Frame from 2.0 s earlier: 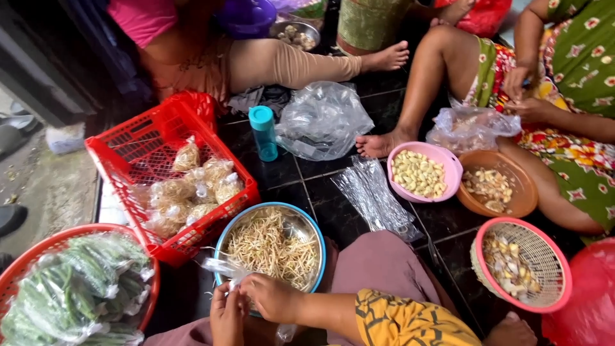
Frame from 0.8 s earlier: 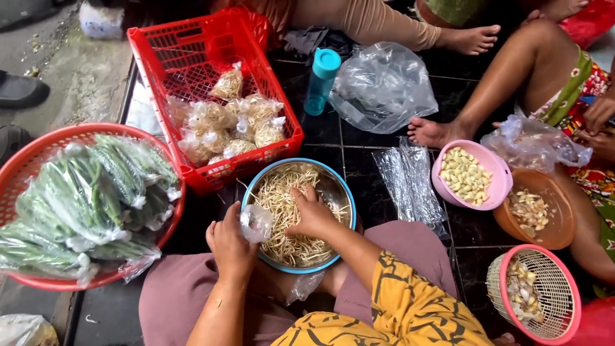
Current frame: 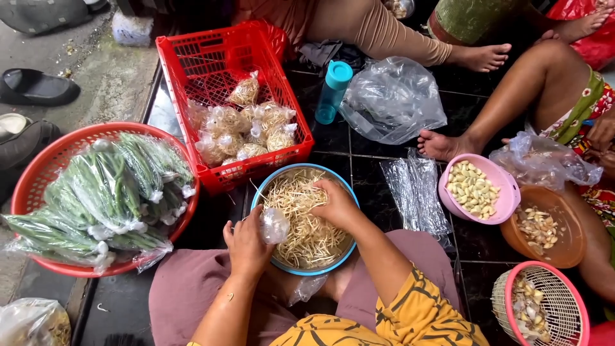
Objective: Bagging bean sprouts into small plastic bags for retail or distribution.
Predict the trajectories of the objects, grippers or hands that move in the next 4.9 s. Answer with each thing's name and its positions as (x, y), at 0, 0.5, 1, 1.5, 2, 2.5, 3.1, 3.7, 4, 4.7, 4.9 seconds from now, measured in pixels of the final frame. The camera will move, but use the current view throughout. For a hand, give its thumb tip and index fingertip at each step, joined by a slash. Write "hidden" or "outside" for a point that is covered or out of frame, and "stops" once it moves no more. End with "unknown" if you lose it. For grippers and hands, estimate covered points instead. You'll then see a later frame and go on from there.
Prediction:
small clear plastic bag: (273, 226) (276, 226) (276, 221) (274, 220) (278, 215) (282, 214) (294, 224) (301, 222) (284, 225) (298, 230) (292, 228)
handful of bean sprouts: (309, 202) (293, 209) (294, 206) (287, 207) (295, 209) (294, 209) (296, 213) (300, 213) (297, 211) (301, 218) (300, 218)
left hand: (276, 242)/(260, 205) (292, 230)/(284, 214) (286, 230)/(270, 203) (284, 219)/(282, 218) (289, 218)/(289, 215) (312, 240)/(301, 221) (304, 232)/(271, 207) (310, 234)/(291, 209) (298, 231)/(274, 210) (313, 243)/(297, 216) (303, 237)/(283, 215)
right hand: (315, 212)/(313, 188) (296, 224)/(300, 191) (300, 221)/(301, 197) (298, 226)/(298, 212) (308, 228)/(298, 219) (303, 218)/(300, 206) (301, 221)/(297, 209) (306, 227)/(303, 223) (311, 229)/(304, 197) (303, 229)/(303, 212) (302, 228)/(302, 207)

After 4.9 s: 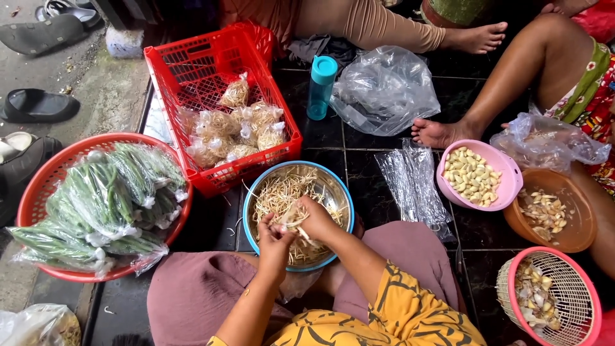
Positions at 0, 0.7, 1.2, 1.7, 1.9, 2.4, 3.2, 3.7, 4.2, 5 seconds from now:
small clear plastic bag: (283, 225) (282, 224) (266, 225) (279, 223) (286, 219) (282, 226) (277, 237) (277, 238) (282, 224) (266, 229)
left hand: (294, 234)/(274, 213) (293, 233)/(278, 211) (264, 221)/(252, 209) (285, 229)/(277, 207) (292, 230)/(284, 209) (282, 224)/(267, 209) (269, 228)/(256, 210) (269, 231)/(257, 212) (267, 226)/(256, 207) (243, 212)/(245, 205)
right hand: (295, 225)/(294, 204) (290, 225)/(292, 213) (303, 233)/(287, 203) (287, 228)/(290, 211) (289, 233)/(289, 215) (295, 226)/(286, 205) (303, 200)/(296, 197) (287, 227)/(282, 225) (293, 207)/(291, 202) (307, 213)/(295, 201)

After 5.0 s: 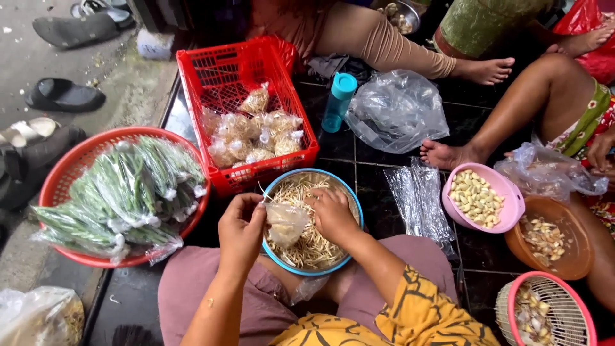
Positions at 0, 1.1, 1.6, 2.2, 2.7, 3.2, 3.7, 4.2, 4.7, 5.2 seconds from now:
small clear plastic bag: (284, 224) (281, 241) (281, 214) (296, 239) (290, 234) (298, 232) (297, 240) (292, 239) (281, 233) (259, 99)
left hand: (264, 206)/(266, 199) (291, 223)/(294, 233) (275, 201)/(271, 199) (297, 229)/(302, 218) (283, 217)/(290, 214) (293, 227)/(294, 225) (292, 232)/(299, 231) (290, 226)/(291, 230) (278, 214)/(287, 207) (264, 204)/(252, 187)
right hand: (319, 216)/(308, 202) (306, 211)/(283, 200) (317, 224)/(318, 234) (304, 219)/(302, 221) (284, 233)/(292, 224) (301, 226)/(305, 225) (300, 224)/(303, 222) (295, 225)/(298, 227) (280, 205)/(285, 205) (267, 90)/(268, 92)

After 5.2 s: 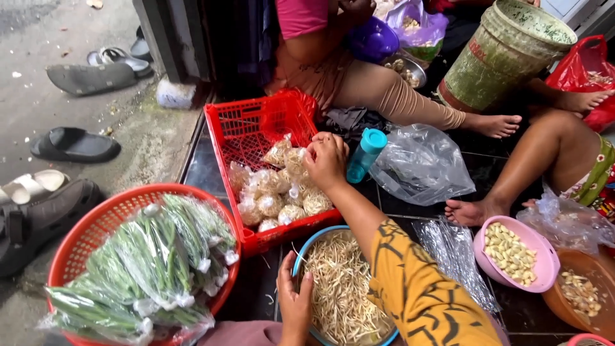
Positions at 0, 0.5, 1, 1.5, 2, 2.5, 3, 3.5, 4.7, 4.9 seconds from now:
small clear plastic bag: hidden hidden hidden (423, 234) (430, 229) (369, 250) (356, 291) (356, 293) (358, 279) (342, 298)
left hand: (310, 276)/(292, 255) (315, 275)/(306, 259) (310, 278)/(305, 266) (315, 288)/(310, 279) (321, 295)/(318, 284) (316, 290)/(318, 275) (331, 320)/(324, 303) (333, 329)/(327, 315) (321, 312)/(324, 306) (327, 319)/(327, 308)
right hand: (308, 155)/(311, 157) (355, 203)/(357, 203) (431, 272)/(440, 268) (430, 258)/(434, 258) (429, 244)/(427, 242) (405, 261)/(404, 256) (379, 290)/(376, 278) (362, 322)/(363, 319) (348, 315)/(345, 309) (348, 306)/(344, 310)

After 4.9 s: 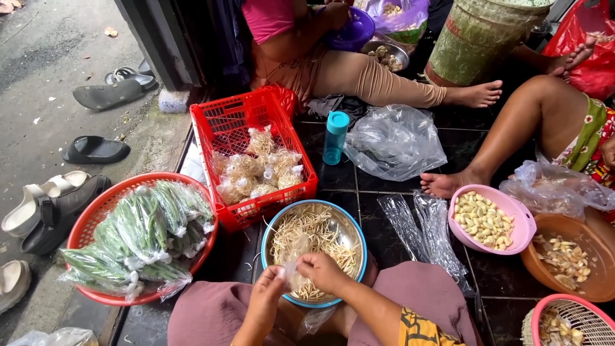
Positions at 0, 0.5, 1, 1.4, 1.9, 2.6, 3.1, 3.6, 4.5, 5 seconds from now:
small clear plastic bag: (296, 261) (289, 265) (282, 264) (288, 268) (296, 281) (270, 261) (270, 260) (278, 260) (286, 255) (292, 251)
handful of bean sprouts: hidden hidden hidden hidden hidden hidden (307, 237) (301, 250) (301, 251) (305, 252)
left hand: (282, 279)/(283, 271) (276, 277)/(281, 271) (276, 276)/(275, 271) (293, 283)/(294, 280) (292, 283)/(296, 249) (277, 268)/(256, 239) (277, 267)/(256, 238) (294, 274)/(287, 229) (290, 253)/(291, 253) (299, 260)/(295, 260)
right hand: (300, 268)/(297, 271) (297, 274)/(298, 274) (292, 285)/(284, 280) (299, 279)/(300, 280) (300, 289)/(296, 286) (298, 256)/(286, 236) (316, 247)/(308, 233) (309, 264)/(302, 249) (313, 263)/(304, 249) (311, 269)/(302, 257)

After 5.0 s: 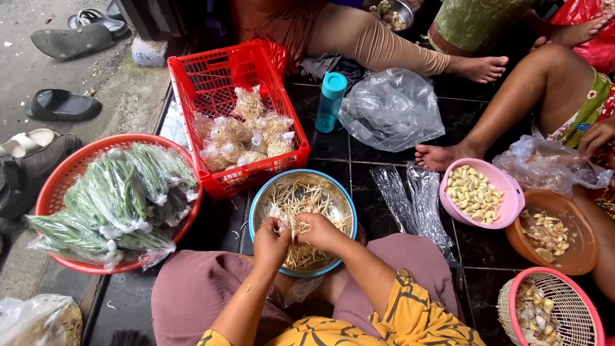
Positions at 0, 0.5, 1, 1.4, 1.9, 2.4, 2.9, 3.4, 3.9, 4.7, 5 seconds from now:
small clear plastic bag: (283, 221) (302, 227) (279, 228) (275, 228) (295, 224) (288, 220) (284, 225) (275, 217) (284, 219) (284, 218) (290, 219)
handful of bean sprouts: (296, 223) (305, 220) (290, 223) (287, 224) (305, 218) (300, 211) (301, 220) (296, 210) (296, 215) (295, 215) (303, 213)
left hand: (289, 230)/(285, 230) (307, 241)/(305, 231) (290, 236)/(275, 215) (287, 237)/(274, 216) (300, 243)/(291, 211) (292, 227)/(277, 200) (282, 222)/(281, 218) (281, 228)/(267, 204) (290, 227)/(278, 198) (286, 232)/(279, 201) (294, 238)/(281, 200)
right hand: (301, 240)/(292, 227) (305, 224)/(307, 218) (304, 233)/(299, 212) (295, 228)/(291, 213) (307, 226)/(301, 219) (299, 222)/(300, 203) (313, 245)/(307, 220) (311, 218)/(308, 205) (301, 226)/(296, 216) (294, 227)/(298, 205) (299, 227)/(305, 206)

